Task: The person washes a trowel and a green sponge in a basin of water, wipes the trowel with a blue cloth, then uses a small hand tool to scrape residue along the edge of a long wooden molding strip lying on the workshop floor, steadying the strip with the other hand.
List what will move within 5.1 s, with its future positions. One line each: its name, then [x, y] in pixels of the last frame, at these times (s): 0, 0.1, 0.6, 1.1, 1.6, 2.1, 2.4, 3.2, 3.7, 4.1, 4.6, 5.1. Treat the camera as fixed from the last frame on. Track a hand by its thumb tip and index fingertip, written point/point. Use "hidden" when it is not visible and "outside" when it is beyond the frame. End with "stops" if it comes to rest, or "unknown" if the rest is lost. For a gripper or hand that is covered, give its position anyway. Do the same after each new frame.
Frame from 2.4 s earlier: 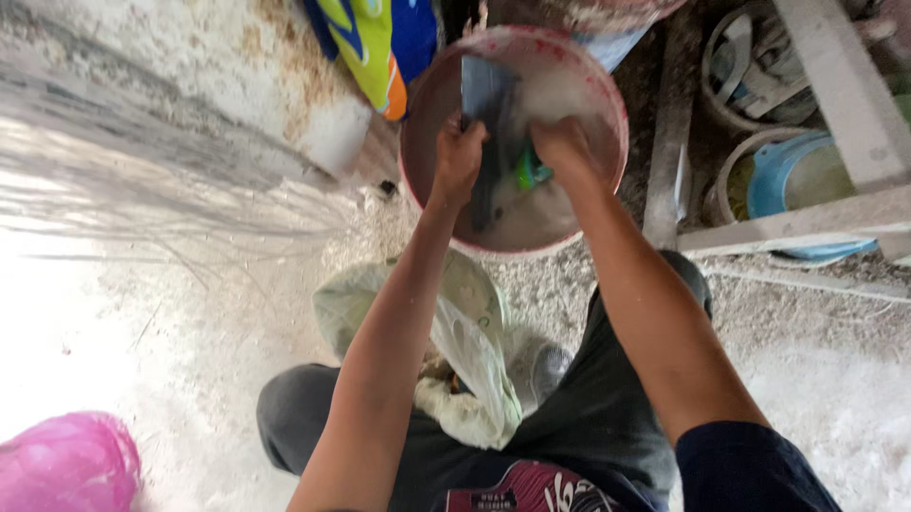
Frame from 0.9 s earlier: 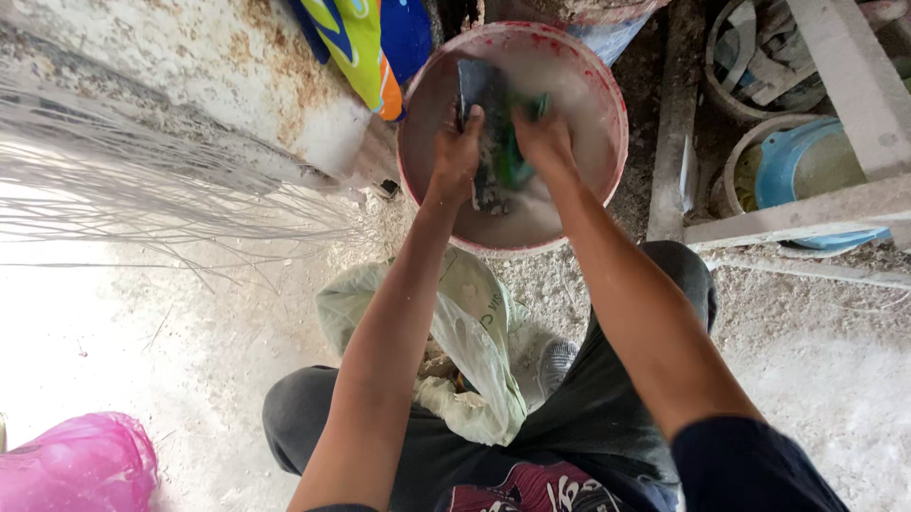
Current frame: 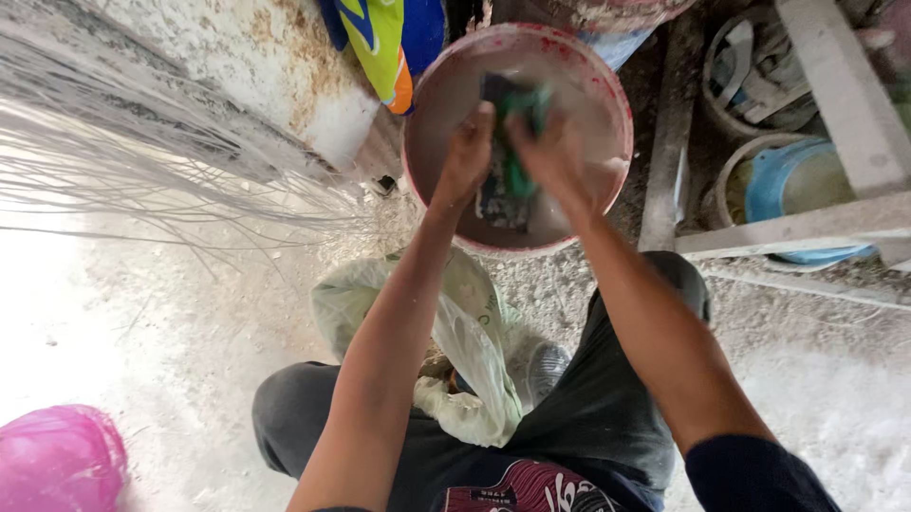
dark gray flat trowel blade: [501, 148] [490, 142] [477, 157] [484, 116] [482, 110] [496, 92] [485, 84] [521, 158] [497, 172] [494, 179] [493, 190] [496, 139]
green scrubbing sponge brush: [522, 139] [511, 181] [507, 165] [511, 154] [509, 132] [527, 126] [517, 124] [534, 40] [519, 93] [510, 118] [513, 99] [530, 132]
left hand: [491, 97]/[507, 108] [459, 86]/[476, 97] [433, 83]/[476, 91] [473, 92]/[487, 106] [461, 79]/[481, 89] [480, 81]/[488, 85] [459, 77]/[478, 73] [521, 138]/[529, 99] [524, 138]/[522, 101] [516, 135]/[486, 89] [529, 144]/[510, 88] [507, 115]/[506, 80]
right hand: [516, 130]/[533, 98] [496, 165]/[517, 136] [481, 161]/[489, 144] [494, 138]/[516, 123] [491, 107]/[512, 100] [530, 80]/[548, 85] [521, 83]/[527, 82] [523, 40]/[535, 15] [504, 81]/[528, 68] [503, 99]/[509, 95] [504, 90]/[518, 86] [526, 102]/[544, 107]

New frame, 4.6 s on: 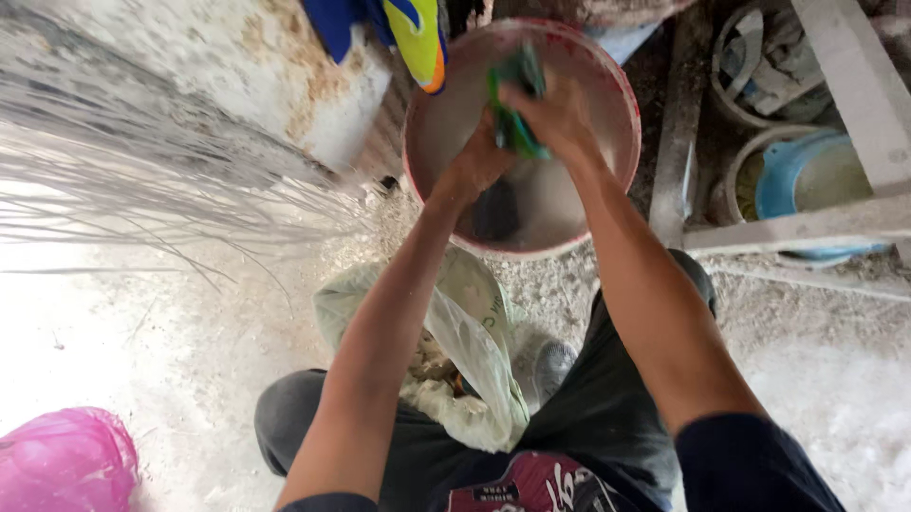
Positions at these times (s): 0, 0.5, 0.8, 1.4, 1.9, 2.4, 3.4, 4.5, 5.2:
dark gray flat trowel blade: [497, 196] [500, 144] [494, 125] [506, 129] [508, 125] [510, 150] [495, 167] [507, 173] [506, 130]
green scrubbing sponge brush: [518, 102] [536, 136] [525, 170] [540, 151] [551, 134] [554, 100] [519, 106] [523, 121] [557, 122]
left hand: [534, 149]/[515, 91] [511, 120]/[510, 83] [493, 109]/[500, 86] [499, 122]/[505, 78] [492, 124]/[499, 97] [482, 93]/[445, 72] [505, 150]/[504, 104] [506, 146]/[502, 85] [494, 129]/[493, 80]
right hand: [508, 95]/[523, 88] [531, 106]/[551, 110] [507, 142]/[535, 124] [537, 114]/[564, 116] [560, 102]/[566, 92] [543, 102]/[570, 65] [506, 115]/[526, 100] [513, 125]/[534, 104] [545, 94]/[562, 87]

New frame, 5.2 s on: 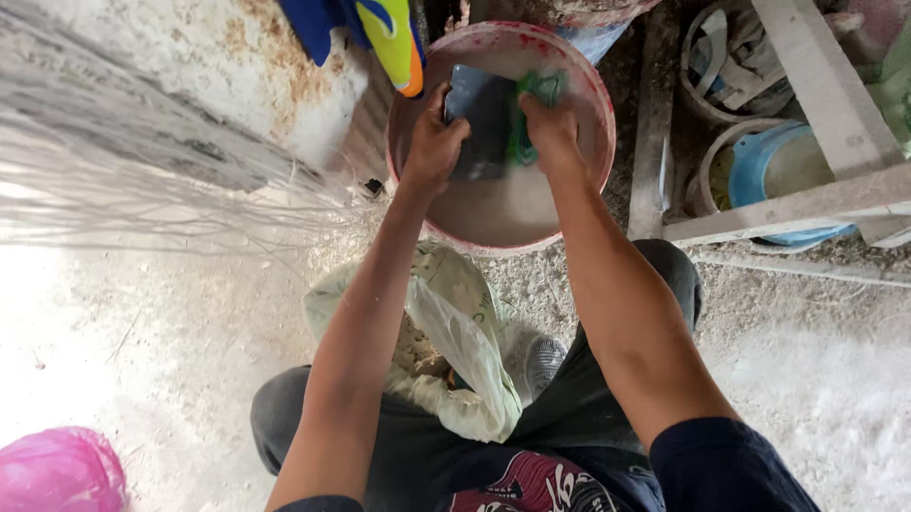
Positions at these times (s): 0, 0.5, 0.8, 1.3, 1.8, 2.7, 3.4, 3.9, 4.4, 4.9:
dark gray flat trowel blade: [481, 122] [505, 116] [509, 156] [468, 139] [483, 131] [467, 84] [519, 139] [476, 156] [481, 120] [479, 134]
green scrubbing sponge brush: [530, 114] [525, 123] [545, 124] [489, 160] [517, 121] [501, 171] [553, 43] [501, 130] [517, 110] [507, 107]
left hand: [469, 121]/[466, 73] [496, 163]/[510, 115] [493, 128]/[462, 136] [465, 92]/[490, 105] [473, 93]/[484, 98] [446, 82]/[462, 92] [474, 132]/[444, 146] [489, 126]/[488, 89] [488, 118]/[484, 80] [489, 124]/[479, 78]
right hand: [516, 86]/[533, 80] [506, 94]/[507, 99] [521, 126]/[530, 122] [471, 157]/[485, 133] [498, 105]/[548, 93] [489, 158]/[489, 158] [553, 77]/[563, 20] [488, 112]/[513, 110] [509, 71]/[532, 83] [499, 100]/[515, 78]

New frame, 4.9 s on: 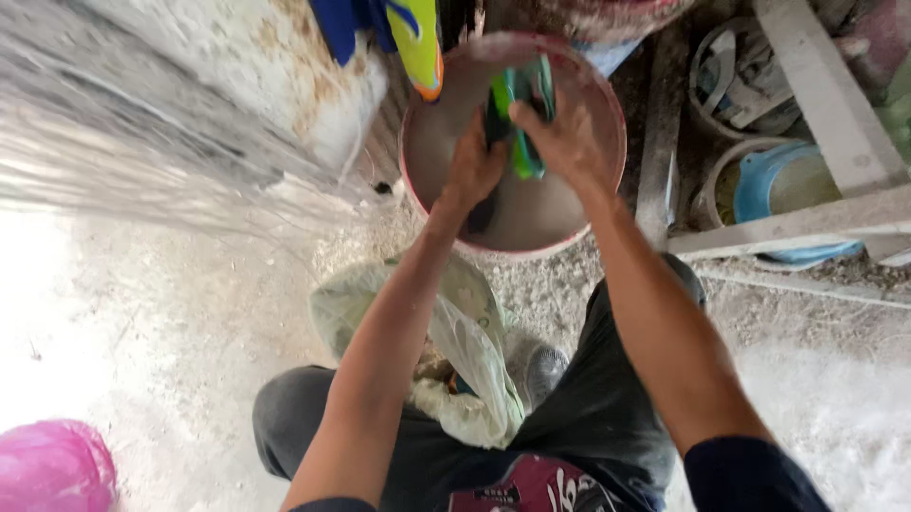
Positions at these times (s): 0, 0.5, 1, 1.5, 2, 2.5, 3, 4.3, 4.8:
dark gray flat trowel blade: [492, 139] [499, 122] [487, 146] [505, 145] [485, 120] [494, 94] [532, 97] outside hidden
green scrubbing sponge brush: [524, 114] [544, 103] [507, 137] [526, 97] [524, 133] [529, 156] hidden hidden hidden
left hand: [503, 131]/[495, 85] [505, 128]/[503, 83] [474, 78]/[506, 81] [510, 147]/[497, 91] [477, 109]/[452, 84] [494, 120]/[482, 101] [527, 189]/[511, 168] outside/[509, 494] unknown
right hand: [515, 107]/[531, 86] [521, 98]/[543, 81] [489, 144]/[524, 89] [510, 97]/[533, 67] [516, 153]/[545, 133] [546, 81]/[552, 102] [558, 131]/[574, 110] outside/[870, 496] unknown

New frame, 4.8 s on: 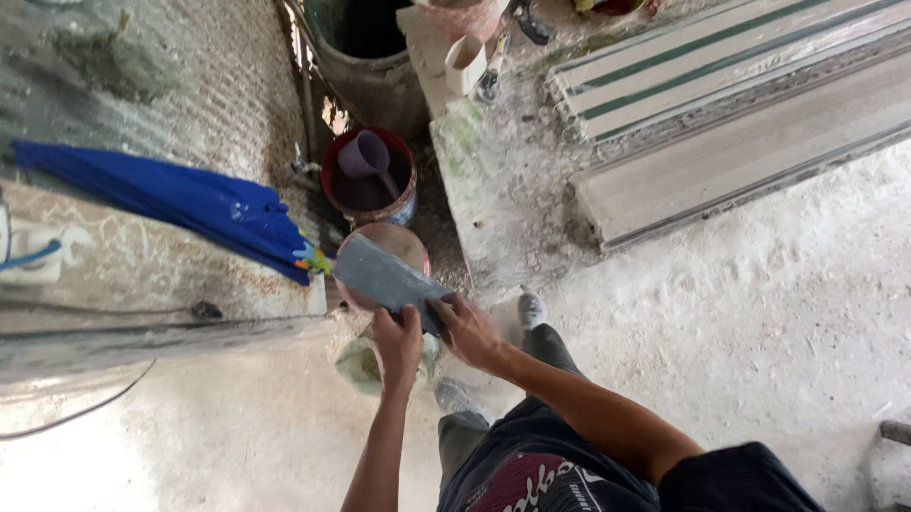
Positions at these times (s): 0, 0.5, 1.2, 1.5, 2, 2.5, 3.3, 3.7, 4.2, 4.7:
dark gray flat trowel blade: [391, 284] outside outside outside stops
blue cloth with colorful print: [192, 203] [192, 203] [192, 203] [192, 203] [189, 195] [292, 197] [255, 210] [222, 231] [252, 221] [233, 197]
left hand: [408, 295]/[394, 297] [433, 258]/[410, 258] [403, 286]/[405, 303] [304, 220]/[289, 239] [281, 218]/[271, 229] [382, 198]/[372, 195] [313, 184]/[320, 191] [268, 221]/[273, 209] [228, 220]/[235, 202] [356, 231]/[326, 220]
right hand: [441, 331]/[430, 297] outside/[660, 4] outside [563, 60]/[558, 68] [334, 208]/[316, 195] [299, 210]/[309, 206] [282, 193]/[272, 222] [270, 203]/[265, 235] [313, 218]/[300, 235] [289, 174]/[293, 185]

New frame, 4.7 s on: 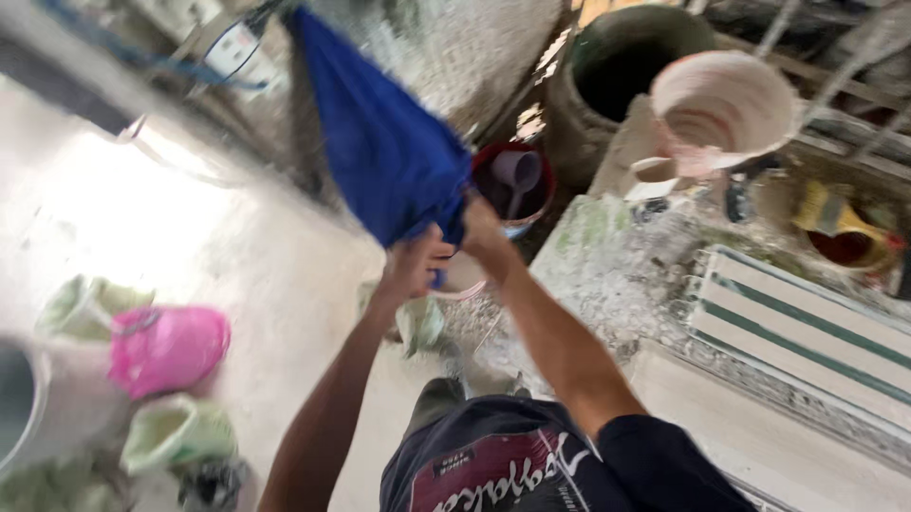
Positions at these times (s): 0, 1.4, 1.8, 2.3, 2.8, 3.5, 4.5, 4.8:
blue cloth with colorful print: [391, 156] [419, 171] [410, 184] [461, 203] [389, 164] [407, 149] [394, 169] [397, 141]
left hand: [446, 250]/[437, 220] [453, 251]/[451, 234] [415, 241]/[411, 223] [492, 278]/[494, 275] [441, 180]/[441, 191] [431, 150]/[444, 154] [405, 157]/[431, 140] [411, 154]/[445, 131]
right hand: [443, 171]/[440, 176] [432, 184]/[443, 176] [436, 248]/[462, 257] [414, 69]/[426, 85] [432, 207]/[442, 198] [462, 151]/[464, 132] [430, 207]/[444, 162] [402, 227]/[438, 158]

